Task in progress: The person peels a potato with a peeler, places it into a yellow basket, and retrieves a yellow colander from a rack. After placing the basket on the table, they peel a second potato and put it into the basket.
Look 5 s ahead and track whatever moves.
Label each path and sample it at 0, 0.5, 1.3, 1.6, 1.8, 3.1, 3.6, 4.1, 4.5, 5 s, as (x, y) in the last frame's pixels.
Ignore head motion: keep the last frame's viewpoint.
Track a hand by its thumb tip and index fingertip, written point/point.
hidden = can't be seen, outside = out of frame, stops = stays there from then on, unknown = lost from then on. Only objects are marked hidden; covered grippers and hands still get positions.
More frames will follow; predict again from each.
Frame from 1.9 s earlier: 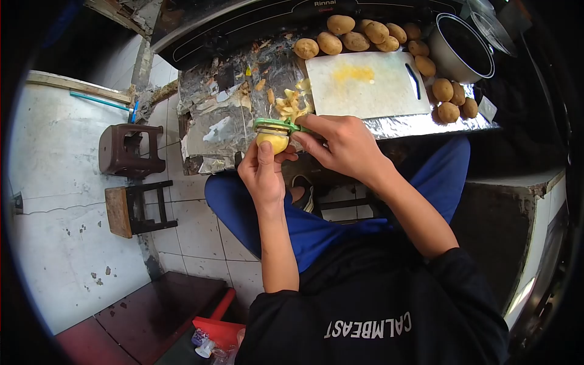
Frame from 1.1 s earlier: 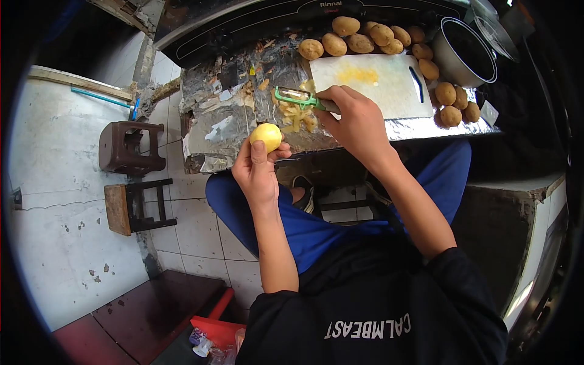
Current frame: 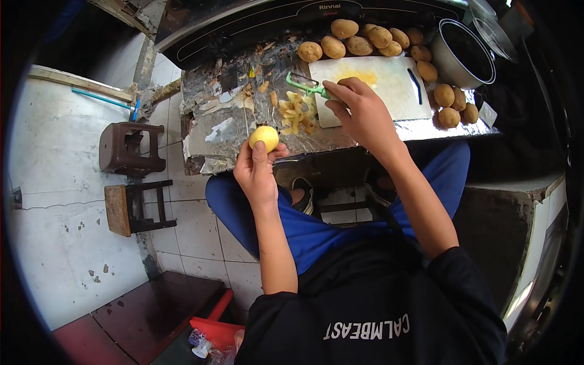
small peeled potato: (264, 139) (277, 138) (445, 172) (486, 195) (503, 212) (522, 186) hidden hidden hidden hidden
green vegetable peeler: (318, 89) (336, 94) (346, 103) stops
left hand: (256, 142)/(264, 132) (280, 144)/(270, 125) (438, 181)/(456, 152) (478, 206)/(499, 183) (498, 224)/(513, 202) (444, 158)/(424, 91) unknown
right hand: (334, 106)/(328, 89) (349, 103)/(348, 92) (463, 174)/(450, 149) (535, 265)/(541, 245) unknown

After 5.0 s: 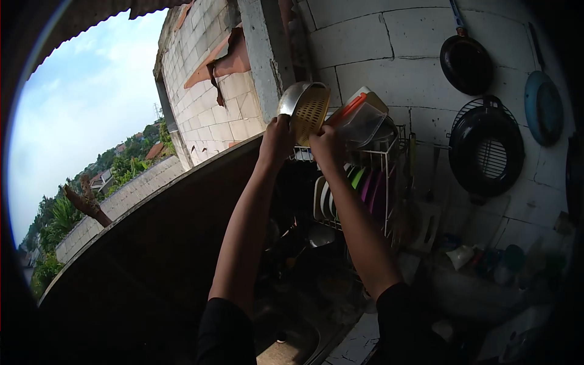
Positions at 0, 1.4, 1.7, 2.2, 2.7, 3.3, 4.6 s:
small peeled potato: hidden (369, 107) (271, 244) outside hidden hidden hidden
yellow plastic colander basket: (310, 113) (332, 73) (201, 232) hidden hidden hidden hidden
shiny steel pot: (292, 99) (312, 117) (312, 117) hidden hidden hidden hidden
left hand: (294, 127)/(287, 119) (292, 142)/(272, 114) (217, 276)/(181, 244) unknown
right hand: (313, 132)/(318, 133) (365, 78)/(357, 79) (231, 229)/(223, 231) unknown

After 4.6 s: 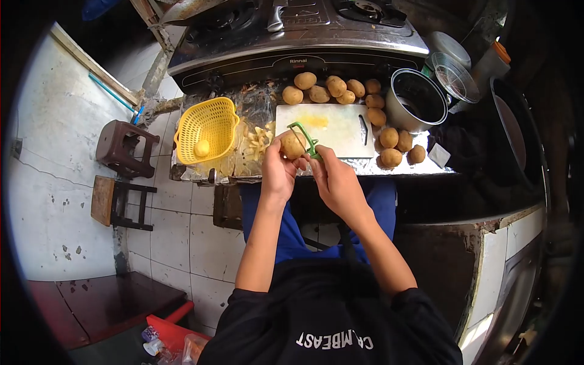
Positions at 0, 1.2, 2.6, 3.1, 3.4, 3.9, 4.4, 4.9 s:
green vegetable peeler: (311, 149) (265, 150) (269, 128) (273, 168) (266, 172) (261, 165) (255, 151) (261, 133)
larger oval potato: (292, 144) (248, 163) (245, 167) (239, 167) (240, 166) (240, 170) (242, 165) (245, 163)
left hand: (275, 138)/(295, 134) (232, 160)/(241, 148) (229, 163)/(241, 154) (221, 166)/(234, 153) (221, 169)/(233, 151) (220, 171)/(234, 153) (220, 166)/(234, 150) (222, 160)/(231, 141)
right hand: (314, 165)/(317, 149) (265, 167)/(272, 160) (276, 134)/(276, 127) (268, 176)/(277, 171) (263, 180)/(273, 175) (259, 173)/(269, 170) (258, 160)/(268, 155) (265, 146)/(267, 138)

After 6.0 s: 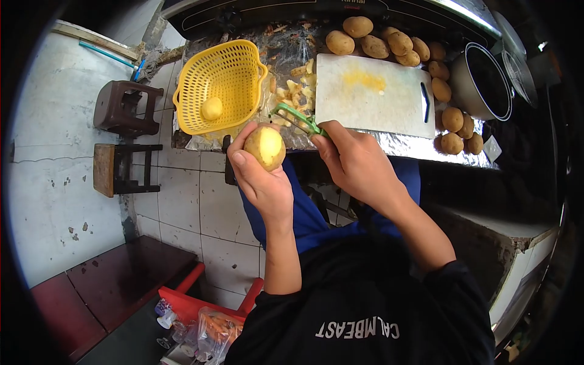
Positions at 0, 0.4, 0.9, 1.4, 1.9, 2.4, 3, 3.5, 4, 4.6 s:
green vegetable peeler: (310, 125) (312, 84) (315, 94) (325, 80) (320, 91) (333, 109) (346, 121) (350, 158) (341, 169) (346, 164)
larger oval potato: (265, 148) (259, 148) (262, 148) (268, 157) (268, 158) (286, 145) (304, 136) (310, 156) (309, 169) (302, 178)
left hand: (228, 156)/(249, 125) (228, 152)/(243, 126) (249, 155)/(249, 127) (261, 165)/(262, 134) (274, 148)/(264, 138) (299, 121)/(300, 115) (271, 110)/(306, 117) (342, 170)/(314, 127) (340, 175)/(308, 141) (333, 182)/(291, 147)
right hand: (314, 145)/(329, 143) (318, 97)/(323, 89) (328, 104)/(323, 86) (336, 96)/(334, 83) (328, 104)/(323, 95) (342, 125)/(329, 118) (351, 137)/(346, 125) (355, 178)/(356, 151) (351, 190)/(353, 167) (354, 188)/(360, 166)

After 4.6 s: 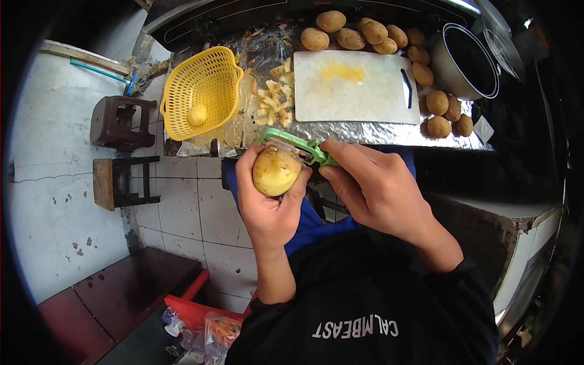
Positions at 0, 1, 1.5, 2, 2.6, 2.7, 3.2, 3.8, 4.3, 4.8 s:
green vegetable peeler: (316, 152) (299, 149) (296, 107) (297, 118) (290, 164) (292, 163) (283, 148) (286, 144) (287, 135) (285, 85)
larger oval potato: (276, 171) (261, 172) (255, 143) (253, 154) (255, 157) (254, 161) (258, 171) (261, 171) (253, 152) (257, 122)
left hand: (307, 172)/(265, 142) (295, 180)/(234, 131) (284, 149)/(223, 114) (277, 158)/(249, 132) (272, 169)/(234, 137) (274, 174)/(237, 139) (281, 185)/(231, 149) (275, 187)/(232, 149) (260, 169)/(234, 131) (256, 131)/(249, 107)
right hand: (327, 175)/(330, 153) (314, 171)/(322, 155) (303, 124)/(310, 114) (302, 131)/(312, 129) (296, 180)/(308, 169) (296, 180)/(308, 169) (289, 170)/(306, 162) (292, 165)/(307, 156) (292, 151)/(306, 146) (294, 98)/(301, 90)

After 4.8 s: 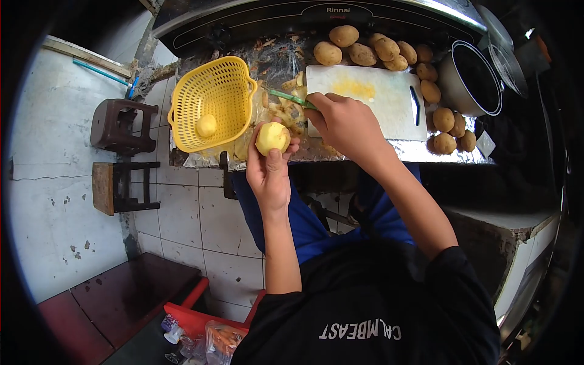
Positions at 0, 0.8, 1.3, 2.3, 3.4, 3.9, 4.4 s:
green vegetable peeler: (300, 101) (310, 172) (308, 179) (308, 103) (301, 162) (301, 128) (302, 153)
larger oval potato: (273, 139) (271, 171) (276, 189) (273, 157) (263, 189) (278, 161) (281, 169)
left hand: (273, 148)/(264, 122) (290, 181)/(255, 147) (309, 202)/(261, 157) (289, 165)/(264, 137) (289, 209)/(243, 162) (296, 173)/(267, 134) (297, 182)/(264, 143)
right hand: (310, 115)/(317, 106) (317, 192)/(320, 173) (318, 197)/(318, 178) (310, 116)/(312, 103) (305, 182)/(313, 169) (308, 142)/(318, 145) (311, 170)/(326, 163)

